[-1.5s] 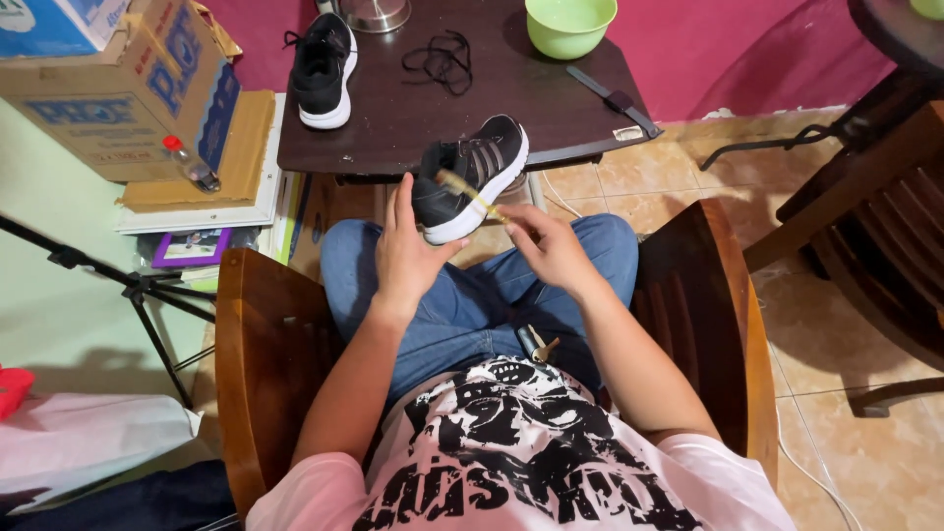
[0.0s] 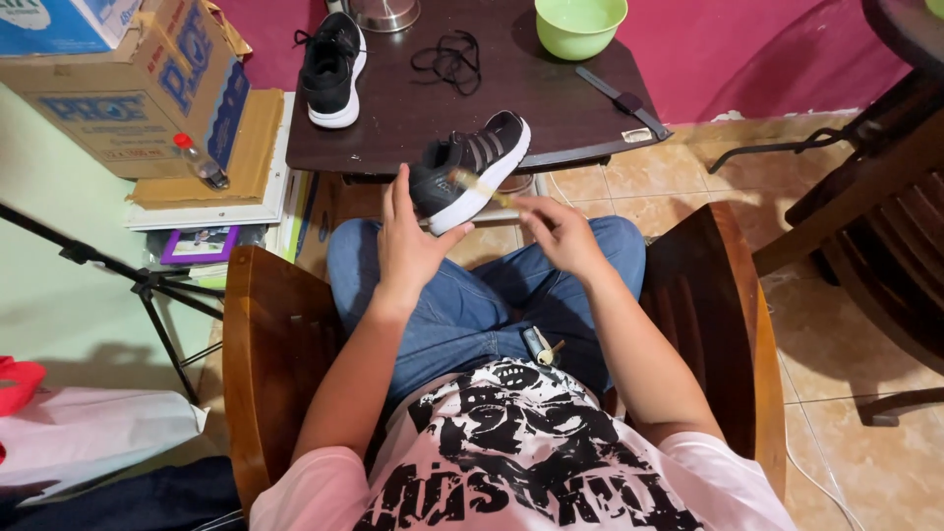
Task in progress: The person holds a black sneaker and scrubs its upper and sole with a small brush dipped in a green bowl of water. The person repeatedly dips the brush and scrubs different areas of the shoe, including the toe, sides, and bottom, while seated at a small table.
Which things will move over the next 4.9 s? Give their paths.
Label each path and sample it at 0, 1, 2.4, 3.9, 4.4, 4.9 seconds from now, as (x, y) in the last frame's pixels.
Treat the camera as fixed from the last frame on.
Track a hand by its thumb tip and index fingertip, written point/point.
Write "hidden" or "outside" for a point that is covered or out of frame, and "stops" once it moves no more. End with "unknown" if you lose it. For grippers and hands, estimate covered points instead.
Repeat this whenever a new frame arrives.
small yellow toothbrush: (491, 193) (491, 172) (486, 185) (497, 182) stops
left hand: (471, 228)/(402, 163) (474, 218)/(404, 148) (477, 230)/(422, 150) (481, 221)/(420, 146) (479, 219)/(416, 144) (477, 220)/(410, 149)
right hand: (518, 215)/(508, 198) (527, 197)/(515, 178) (515, 217)/(506, 198) (536, 207)/(520, 191) (533, 207)/(519, 191) (530, 213)/(515, 195)

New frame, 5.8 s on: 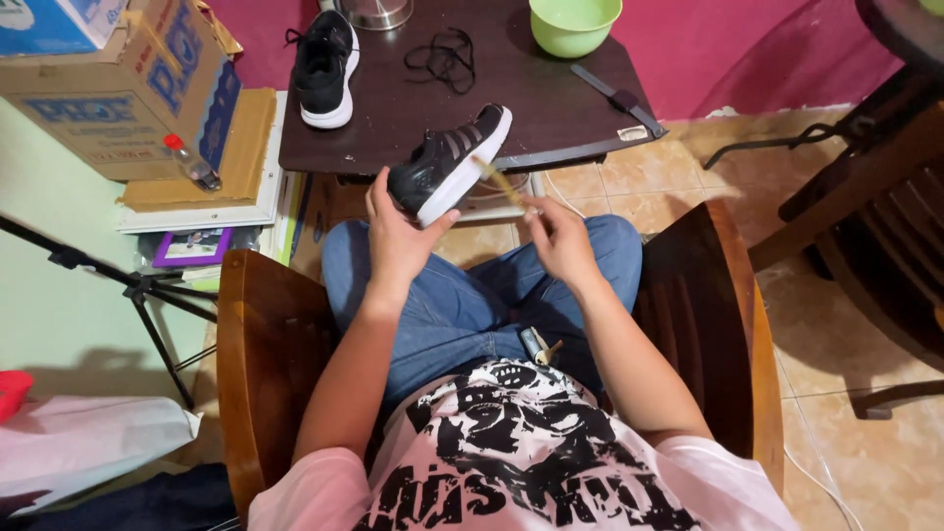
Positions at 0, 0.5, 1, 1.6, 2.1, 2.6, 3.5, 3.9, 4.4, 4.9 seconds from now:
black sneaker with white sole: (450, 164) (450, 157) (451, 163) (476, 167) (480, 167) (482, 164) (483, 165) (485, 165) (484, 166) (468, 159)
small yellow toothbrush: (503, 184) (496, 192) (512, 169) (484, 175) (479, 186) (477, 182) (480, 188) (479, 178) (476, 178) (485, 173)
left hand: (458, 216)/(385, 168) (460, 210)/(385, 160) (457, 216)/(388, 165) (477, 228)/(422, 154) (486, 223)/(425, 147) (484, 227)/(419, 150) (489, 226)/(423, 149) (492, 227)/(427, 149) (489, 228)/(425, 150) (477, 209)/(405, 146)
right hand: (528, 219)/(518, 201) (518, 225)/(512, 208) (531, 201)/(525, 183) (518, 209)/(506, 190) (517, 218)/(506, 206) (521, 212)/(506, 197) (536, 203)/(523, 194) (537, 197)/(524, 189) (528, 201)/(514, 189) (539, 196)/(525, 184)

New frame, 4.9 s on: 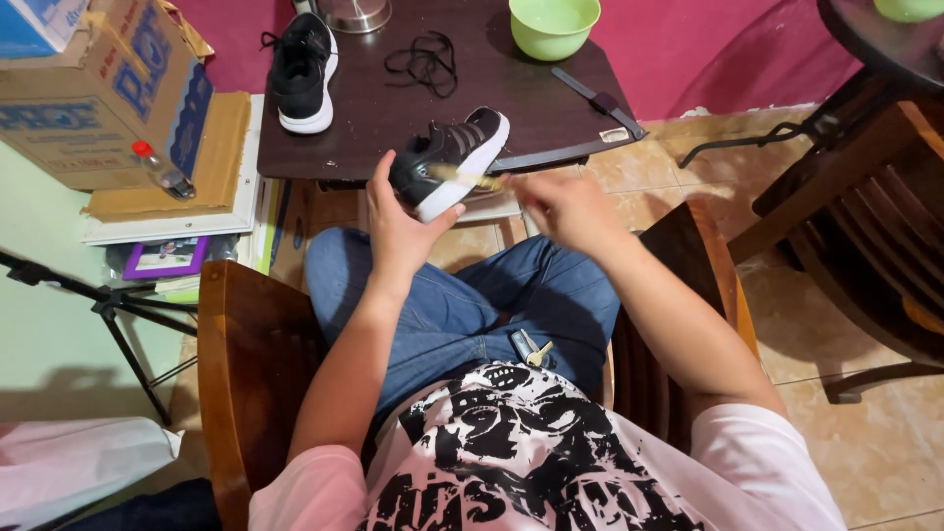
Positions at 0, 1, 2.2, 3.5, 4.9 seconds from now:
black sneaker with white sole: (451, 164) (451, 131) (444, 121) (436, 142) (429, 142)
small yellow toothbrush: (469, 177) (594, 11) outside (483, 160) (484, 161)
left hand: (462, 213)/(388, 151) (440, 177)/(384, 125) (437, 173)/(378, 123) (451, 191)/(388, 119) (444, 193)/(372, 130)
right hand: (523, 199)/(509, 188) (620, 34)/(612, 18) (595, 20)/(597, 10) (520, 187)/(514, 172) (516, 195)/(510, 182)

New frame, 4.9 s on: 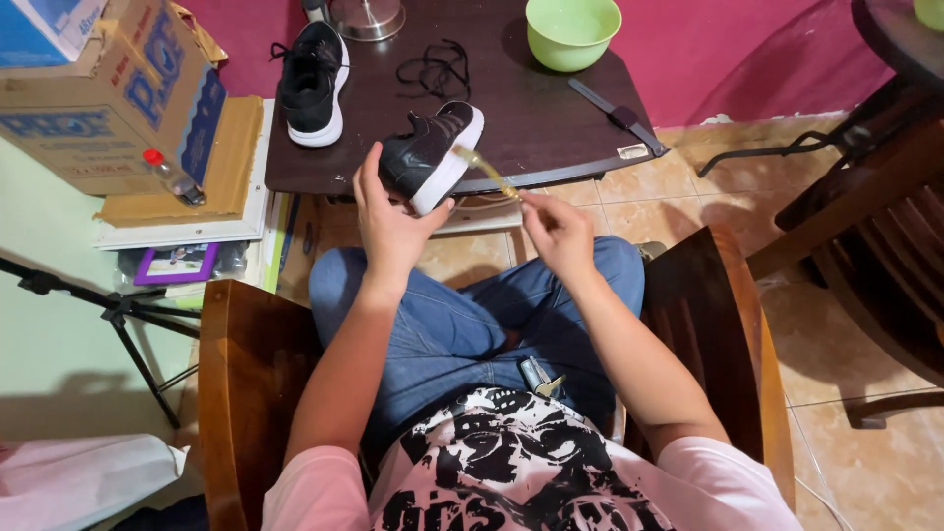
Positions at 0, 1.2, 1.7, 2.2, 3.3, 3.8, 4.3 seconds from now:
small yellow toothbrush: (491, 174) (454, 194) (448, 188) (463, 177) (459, 195) (479, 183) (494, 171)
left hand: (449, 206)/(375, 143) (451, 217)/(385, 134) (456, 229)/(382, 139) (455, 226)/(379, 147) (448, 205)/(374, 143) (462, 195)/(380, 135) (448, 195)/(366, 142)
right hand: (523, 209)/(517, 196) (502, 208)/(495, 204) (502, 198)/(501, 199) (509, 207)/(500, 195) (508, 224)/(499, 214) (522, 217)/(517, 212) (528, 203)/(521, 190)

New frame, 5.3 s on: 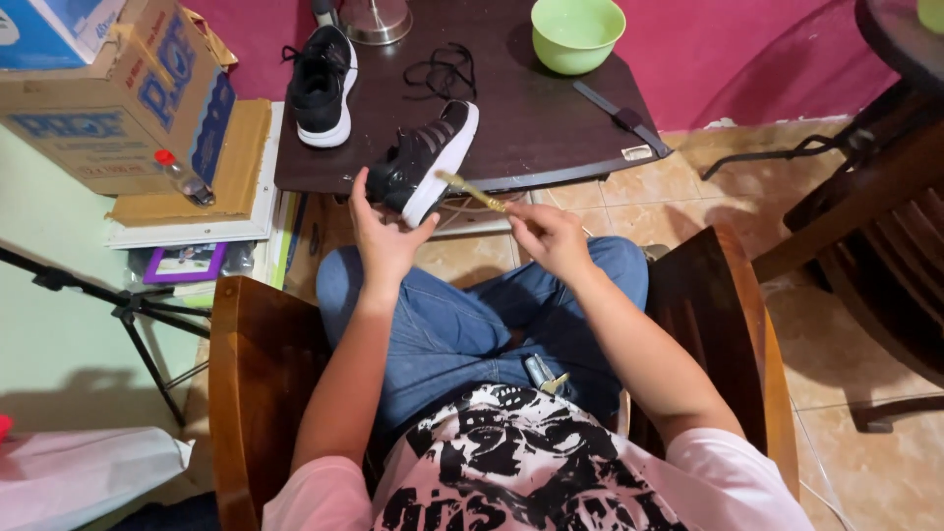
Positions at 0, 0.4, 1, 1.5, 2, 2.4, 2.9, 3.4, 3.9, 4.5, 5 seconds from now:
black sneaker with white sole: (426, 161) (423, 163) (442, 166) (459, 173) (466, 178) (459, 179) (453, 177) (437, 170) (437, 169) (425, 167) (420, 165)
small yellow toothbrush: (475, 192) (475, 198) (469, 213) (455, 207) (469, 195) (482, 188) (482, 173) (462, 203) (456, 220) (467, 204) (478, 163)
left hand: (442, 219)/(368, 168) (442, 222)/(368, 172) (448, 232)/(387, 163) (454, 243)/(395, 168) (455, 248)/(412, 174) (440, 253)/(410, 185) (435, 252)/(398, 183) (442, 238)/(380, 178) (443, 236)/(379, 172) (440, 229)/(371, 176) (442, 226)/(371, 175)
right hand: (512, 220)/(504, 207) (502, 227)/(498, 215) (506, 231)/(498, 220) (500, 229)/(493, 221) (503, 225)/(498, 211) (513, 217)/(505, 202) (515, 204)/(508, 191) (496, 229)/(488, 217) (498, 238)/(491, 234) (493, 236)/(488, 223) (507, 198)/(502, 185)

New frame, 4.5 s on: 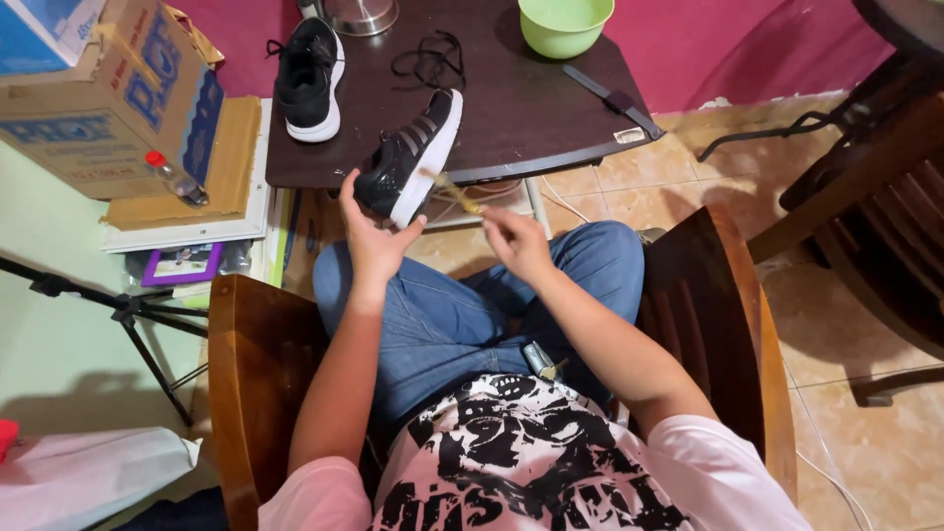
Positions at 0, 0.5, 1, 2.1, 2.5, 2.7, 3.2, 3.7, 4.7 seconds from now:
black sneaker with white sole: (411, 156) (406, 155) (409, 156) (406, 157) (408, 158) (409, 158) (413, 160) (414, 161) (452, 110)
small yellow toothbrush: (456, 193) (465, 152) (434, 207) (481, 140) (493, 143) (468, 182) (477, 160) (460, 185) (571, 48)
left hand: (429, 219)/(357, 167) (431, 215)/(357, 166) (429, 217)/(354, 169) (423, 219)/(351, 166) (418, 223)/(349, 166) (418, 219)/(347, 164) (419, 225)/(355, 165) (418, 231)/(353, 170) (405, 174)/(354, 122)
right hand: (483, 224)/(478, 212) (496, 185)/(490, 172) (469, 219)/(461, 210) (504, 174)/(499, 158) (519, 177)/(514, 159) (498, 203)/(489, 188) (501, 187)/(494, 175) (488, 209)/(479, 193) (584, 108)/(585, 82)

